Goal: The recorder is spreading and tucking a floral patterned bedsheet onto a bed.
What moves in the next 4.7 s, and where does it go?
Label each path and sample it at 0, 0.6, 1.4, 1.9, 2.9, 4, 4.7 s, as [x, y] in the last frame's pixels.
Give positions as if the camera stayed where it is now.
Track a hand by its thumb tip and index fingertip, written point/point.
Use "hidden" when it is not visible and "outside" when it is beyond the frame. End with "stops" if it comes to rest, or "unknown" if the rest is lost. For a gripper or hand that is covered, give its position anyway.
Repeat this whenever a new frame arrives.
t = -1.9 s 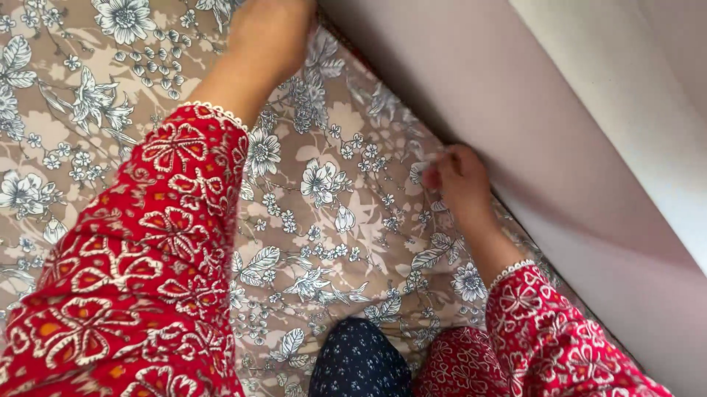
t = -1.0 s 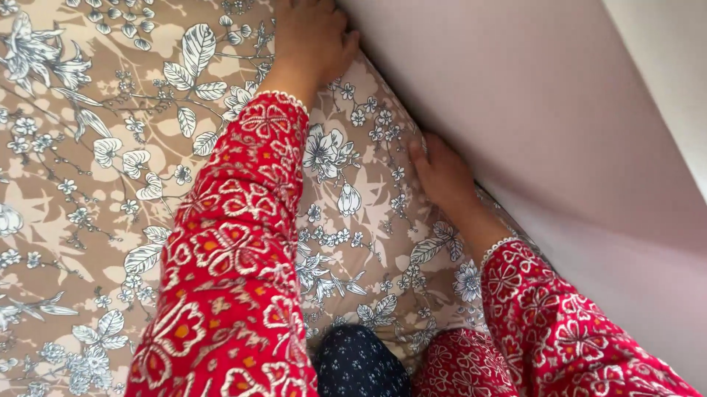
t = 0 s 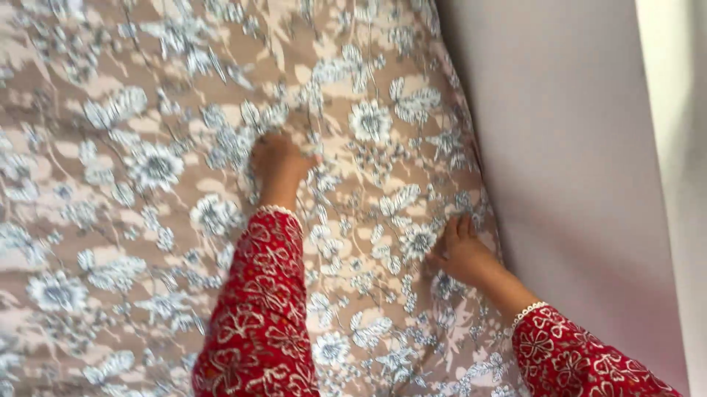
beige floral bedsheet: [221, 187] [221, 187] outside [140, 57] outside outside outside
left hand: [322, 161]/[267, 140] [313, 119]/[259, 114] [292, 121]/[255, 117] [224, 77]/[214, 90] outside outside outside
right hand: [430, 255]/[457, 216] [433, 149]/[438, 160] outside outside outside outside outside

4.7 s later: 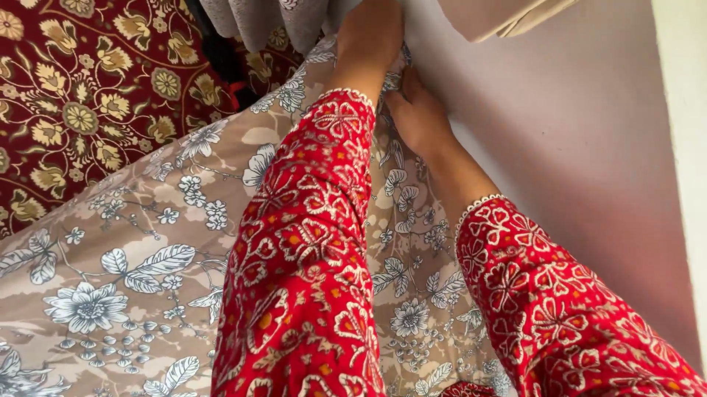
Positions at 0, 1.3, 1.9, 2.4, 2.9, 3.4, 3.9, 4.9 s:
beige floral bedsheet: [199, 270] [209, 253] [225, 254] [210, 307] outside stops
left hand: [387, 19]/[384, 22] [388, 30]/[371, 8] unknown
right hand: [389, 88]/[409, 60] [413, 127]/[424, 96] [442, 208]/[451, 179] [433, 233]/[450, 202] [376, 359]/[387, 335] outside outside unknown

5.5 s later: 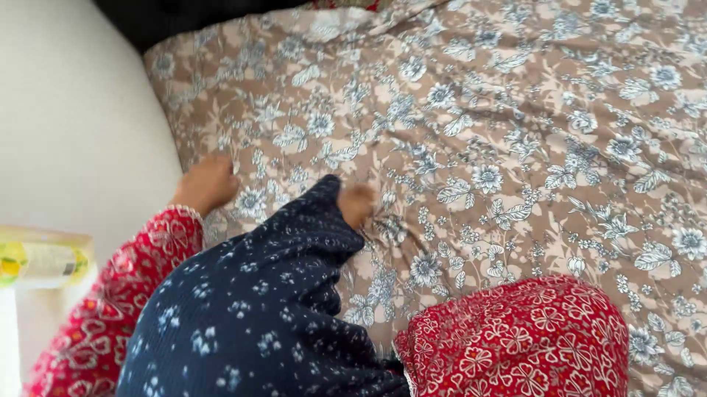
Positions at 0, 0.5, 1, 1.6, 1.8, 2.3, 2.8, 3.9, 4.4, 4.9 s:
beige floral bedsheet: [442, 165] [442, 165] [393, 144] [372, 141] [360, 127] [343, 130] [336, 138] [320, 142] [321, 151] [316, 150]
left hand: [231, 178]/[226, 173] [267, 130]/[268, 124] [280, 80]/[271, 60] [299, 48]/[294, 45] [293, 58]/[283, 40] [261, 76]/[258, 72] [234, 69]/[228, 67] [228, 90]/[226, 90] [201, 102]/[202, 103] [207, 95]/[207, 106]

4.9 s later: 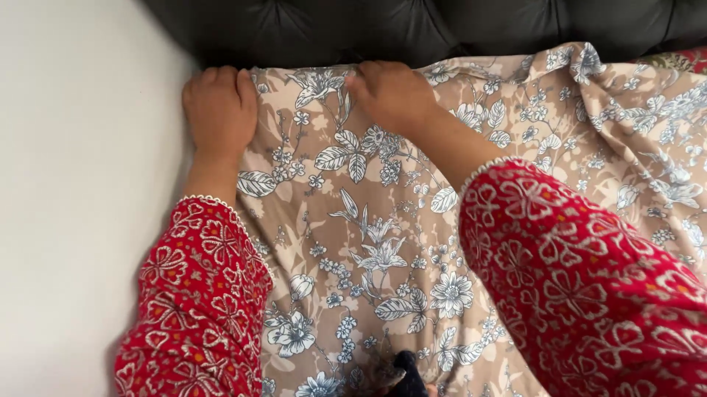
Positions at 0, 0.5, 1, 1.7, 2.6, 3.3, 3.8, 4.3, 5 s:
beige floral bedsheet: [376, 221] [419, 213] [463, 234] [489, 252] [480, 233] [477, 231] [461, 231] [464, 230] [451, 234]
left hand: [242, 72]/[237, 82] [330, 103]/[326, 83] [466, 124]/[476, 104] [435, 134]/[445, 117] [439, 126]/[448, 83] [454, 89]/[434, 75] [436, 116]/[429, 77] [452, 127]/[435, 89] [400, 131]/[382, 89]
right hand: [343, 85]/[360, 58] [507, 100]/[512, 82] [639, 132]/[662, 114] [641, 157]/[652, 129] [594, 112]/[590, 106] [525, 112]/[521, 87] [513, 102]/[520, 70] [516, 109]/[530, 83] [504, 121]/[515, 84]

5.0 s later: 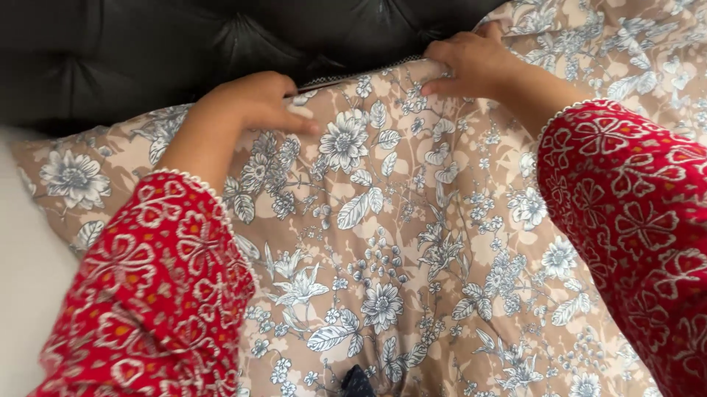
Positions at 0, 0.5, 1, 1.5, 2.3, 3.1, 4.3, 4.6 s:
beige floral bedsheet: [398, 221] [378, 227] [362, 231] [372, 223] [444, 233] [496, 244] [631, 263] [580, 274]
left hand: [319, 132]/[294, 91] [277, 141]/[233, 135] [199, 137]/[156, 118] [154, 135]/[131, 135] [429, 139]/[427, 128] [341, 185]/[338, 178] [368, 243]/[374, 268] [379, 236]/[383, 265]
right hand: [424, 97]/[427, 58] [432, 89]/[444, 61] [438, 82]/[451, 54] [455, 87]/[472, 54] [605, 136]/[593, 141] [606, 156]/[612, 183] [495, 220]/[490, 260] [534, 215]/[524, 220]

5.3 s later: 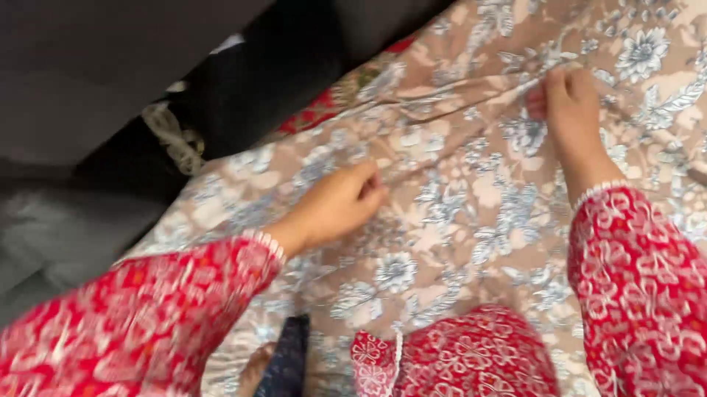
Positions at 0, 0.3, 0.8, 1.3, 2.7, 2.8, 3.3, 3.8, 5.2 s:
beige floral bedsheet: [453, 210] [310, 270] [274, 284] [293, 271] [222, 328] [230, 326] [264, 296] [253, 293] [351, 305]
left hand: [385, 194]/[372, 192] [223, 257]/[217, 248] [183, 235]/[169, 231] [201, 231]/[186, 220] [192, 240]/[167, 219] [210, 257]/[181, 220] [193, 271]/[204, 245] [169, 279]/[146, 259] [255, 275]/[249, 265]
right hand: [558, 71]/[546, 90] [417, 123]/[417, 107] [346, 139]/[347, 101] [431, 90]/[431, 83] [319, 180]/[309, 148] [324, 181]/[315, 148] [319, 143]/[322, 98] [308, 125]/[326, 95] [521, 175]/[518, 159]

